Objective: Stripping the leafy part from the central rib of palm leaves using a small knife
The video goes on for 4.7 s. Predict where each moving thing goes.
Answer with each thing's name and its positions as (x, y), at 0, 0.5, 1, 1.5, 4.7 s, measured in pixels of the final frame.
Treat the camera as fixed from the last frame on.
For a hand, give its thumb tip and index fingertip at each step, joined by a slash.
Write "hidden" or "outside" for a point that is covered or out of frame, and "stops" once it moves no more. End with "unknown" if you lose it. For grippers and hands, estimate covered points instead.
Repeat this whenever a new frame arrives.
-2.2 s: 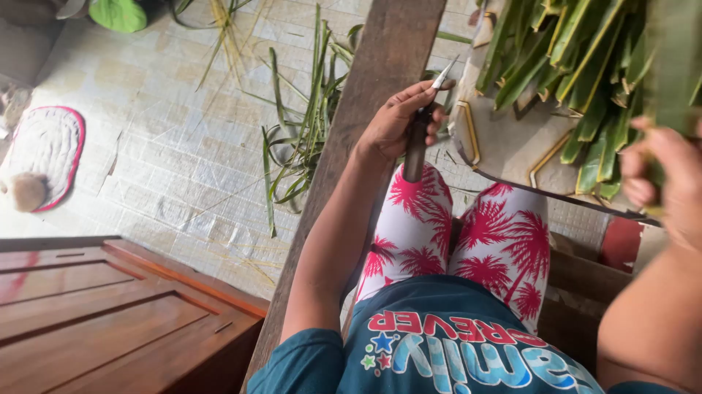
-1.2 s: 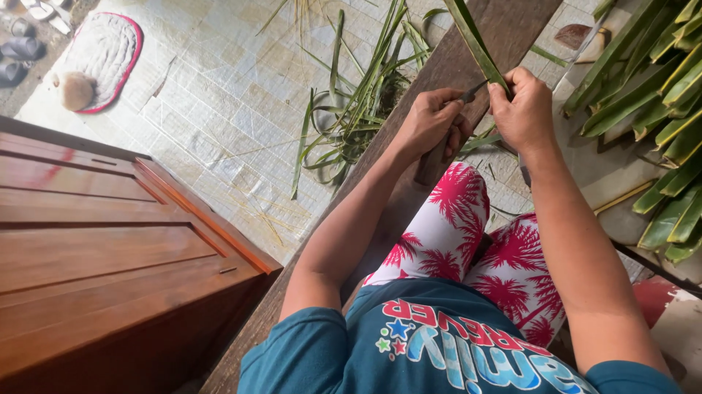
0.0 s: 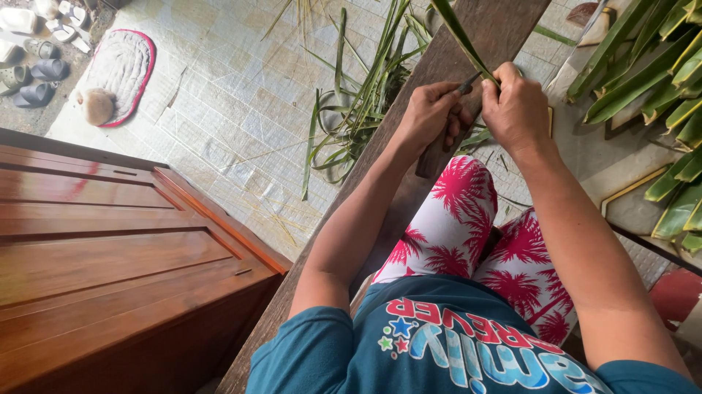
small knife with dark wooden handle: (450, 118) (438, 101) (417, 84) (394, 66) (320, 33)
long green palm leaf with central rib: (463, 39) (444, 44) (450, 57) (470, 74) (598, 110)
left hand: (460, 92)/(472, 90) (456, 74)/(453, 89) (433, 56)/(435, 62) (409, 41)/(411, 45) outside/(321, 4)
right hand: (487, 82)/(495, 85) (489, 98)/(499, 99) (526, 123)/(530, 136) (574, 167)/(583, 166) (692, 220)/outside

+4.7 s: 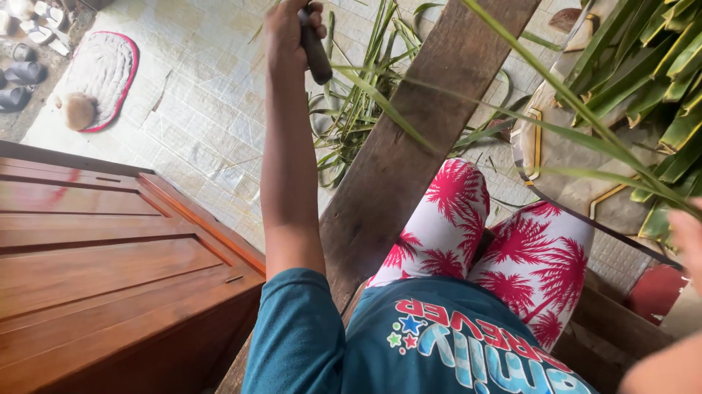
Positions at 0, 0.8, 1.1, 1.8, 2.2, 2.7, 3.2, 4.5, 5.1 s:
small knife with dark wooden handle: (308, 33) (438, 82) (436, 89) (391, 81) (373, 50) (384, 55) (399, 68) (436, 97) (427, 97)
long green palm leaf with central rib: (581, 109) (464, 58) (464, 60) (522, 50) (560, 44) (519, 123) (524, 192) (507, 147) (507, 149)
left hand: outside/(309, 4) (465, 49)/(437, 70) (459, 55)/(440, 76) (401, 52)/(400, 60) (383, 3)/(383, 11) (388, 5)/(397, 8) (416, 34)/(414, 46) (454, 66)/(465, 51) (450, 67)/(460, 57)
right hand: (672, 214)/(687, 202) (464, 73)/(464, 69) (463, 59)/(459, 61) outside/(557, 7) (564, 74)/(550, 85) (597, 244)/(583, 255) (635, 339)/(618, 328) (473, 71)/(466, 78) (472, 76)/(468, 88)

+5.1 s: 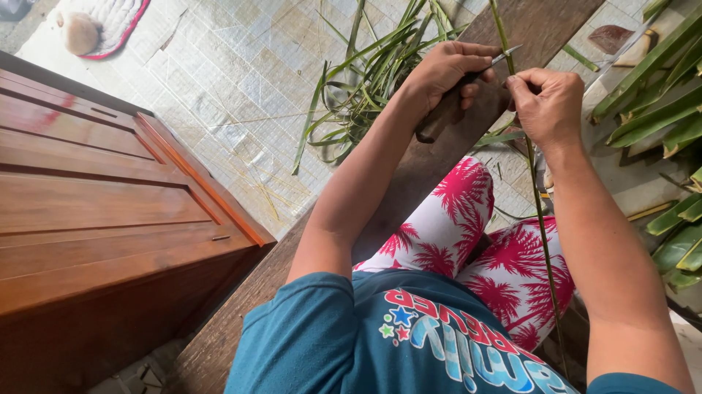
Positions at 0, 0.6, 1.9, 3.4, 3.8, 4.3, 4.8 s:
small knife with dark wooden handle: (461, 90) (437, 64) (450, 90) (437, 41) (417, 17) (452, 78) (455, 78)
long green palm leaf with central rib: (531, 159) (529, 159) (535, 168) (530, 176) (532, 178) (533, 159) (533, 158)
left hand: (492, 62)/(504, 54) (466, 28)/(476, 17) (482, 59)/(488, 48) outside outside (487, 48)/(497, 37) (489, 50)/(500, 41)
right hand: (512, 76)/(505, 88) (501, 83)/(495, 100) (511, 81)/(513, 95) (508, 88)/(513, 101) (510, 87)/(513, 101) (514, 77)/(510, 82) (512, 78)/(508, 90)

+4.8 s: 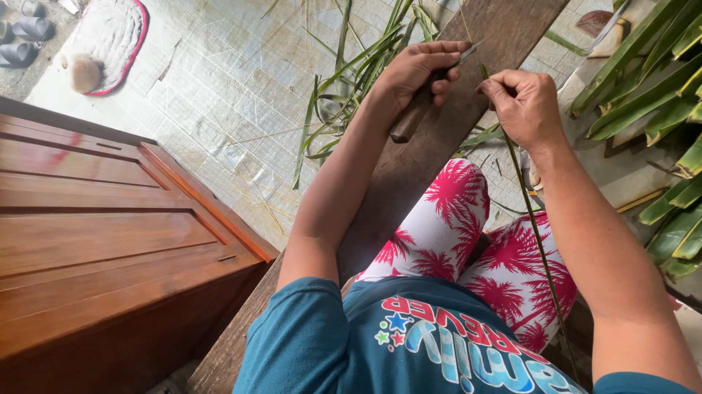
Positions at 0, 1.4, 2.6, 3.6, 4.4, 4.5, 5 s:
small knife with dark wooden handle: (430, 88) (369, 21) (418, 66) hidden (432, 88) (429, 82) (413, 53)
long green palm leaf with central rib: (513, 159) (512, 162) (517, 184) (513, 165) (518, 163) stops
left hand: (458, 58)/(469, 48) outside (441, 31)/(448, 24) unknown
right hand: (484, 82)/(482, 94) (477, 90)/(476, 93) (486, 85)/(495, 101) (482, 93)/(479, 96) (492, 81)/(486, 96) stops

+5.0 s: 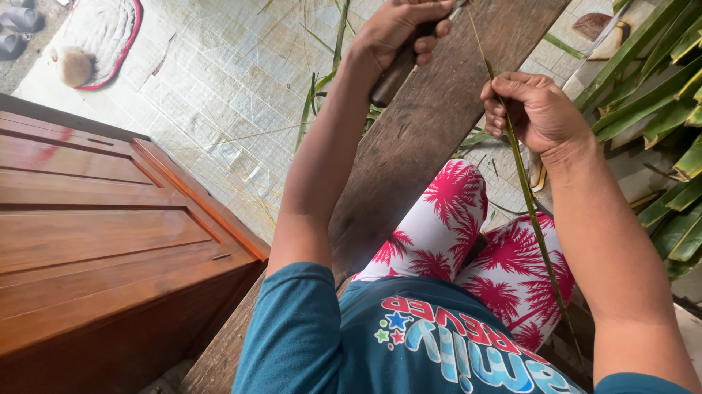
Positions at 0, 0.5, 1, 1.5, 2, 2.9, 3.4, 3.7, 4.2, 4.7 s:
small knife with dark wooden handle: (414, 48) (391, 29) (406, 62) (445, 78) (405, 47) (360, 36) (320, 48) (383, 79) (423, 66) (439, 98)
left hand: (454, 9)/(447, 13) outside (445, 16)/(446, 22) (481, 47)/(490, 40) outside/(430, 3) (395, 22)/(389, 6) (348, 13)/(355, 6) (424, 23)/(427, 36) (455, 27)/(461, 21) (469, 63)/(481, 47)
right hand: (493, 84)/(488, 98) (490, 88)/(486, 103) (509, 73)/(508, 87) (512, 69)/(510, 86) (508, 79)/(507, 95) (507, 73)/(500, 90) (497, 77)/(487, 86) (487, 75)/(487, 77) (475, 84)/(473, 83) (484, 73)/(479, 79)

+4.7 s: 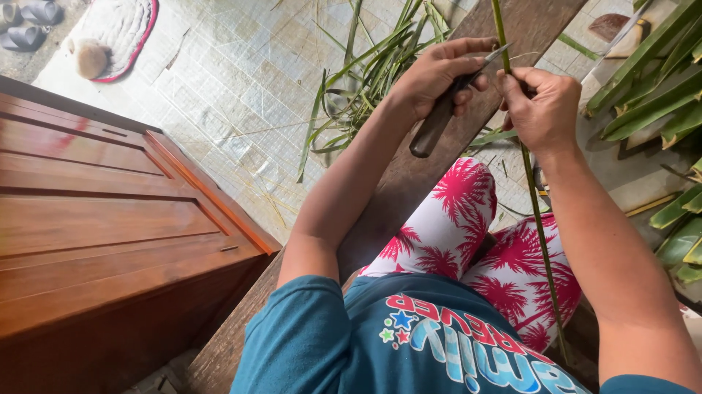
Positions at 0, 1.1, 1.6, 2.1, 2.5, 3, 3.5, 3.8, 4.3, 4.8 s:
small knife with dark wooden handle: (452, 96) (449, 94) (421, 76) (412, 70) (445, 99) (424, 84) (402, 55) (449, 100) (462, 107) (444, 90)
long green palm leaf with central rib: (528, 164) (530, 163) (528, 161) (530, 160) (531, 160) (529, 159) (523, 158) (529, 170) (532, 183) (528, 183)
left hand: (484, 61)/(497, 46) (477, 61)/(489, 51) (447, 34)/(457, 22) (436, 29)/(445, 11) (478, 70)/(490, 57) (455, 48)/(464, 37) (421, 12)/(427, 5) (478, 66)/(490, 52) (489, 75)/(495, 68) (466, 53)/(474, 45)
right hand: (499, 72)/(494, 78) (495, 80)/(488, 94) (484, 88)/(480, 101) (494, 80)/(485, 86) (496, 77)/(490, 87) (485, 87)/(482, 96) (480, 93)/(479, 100) (506, 74)/(507, 81) (495, 77)/(510, 93) (500, 83)/(499, 88)

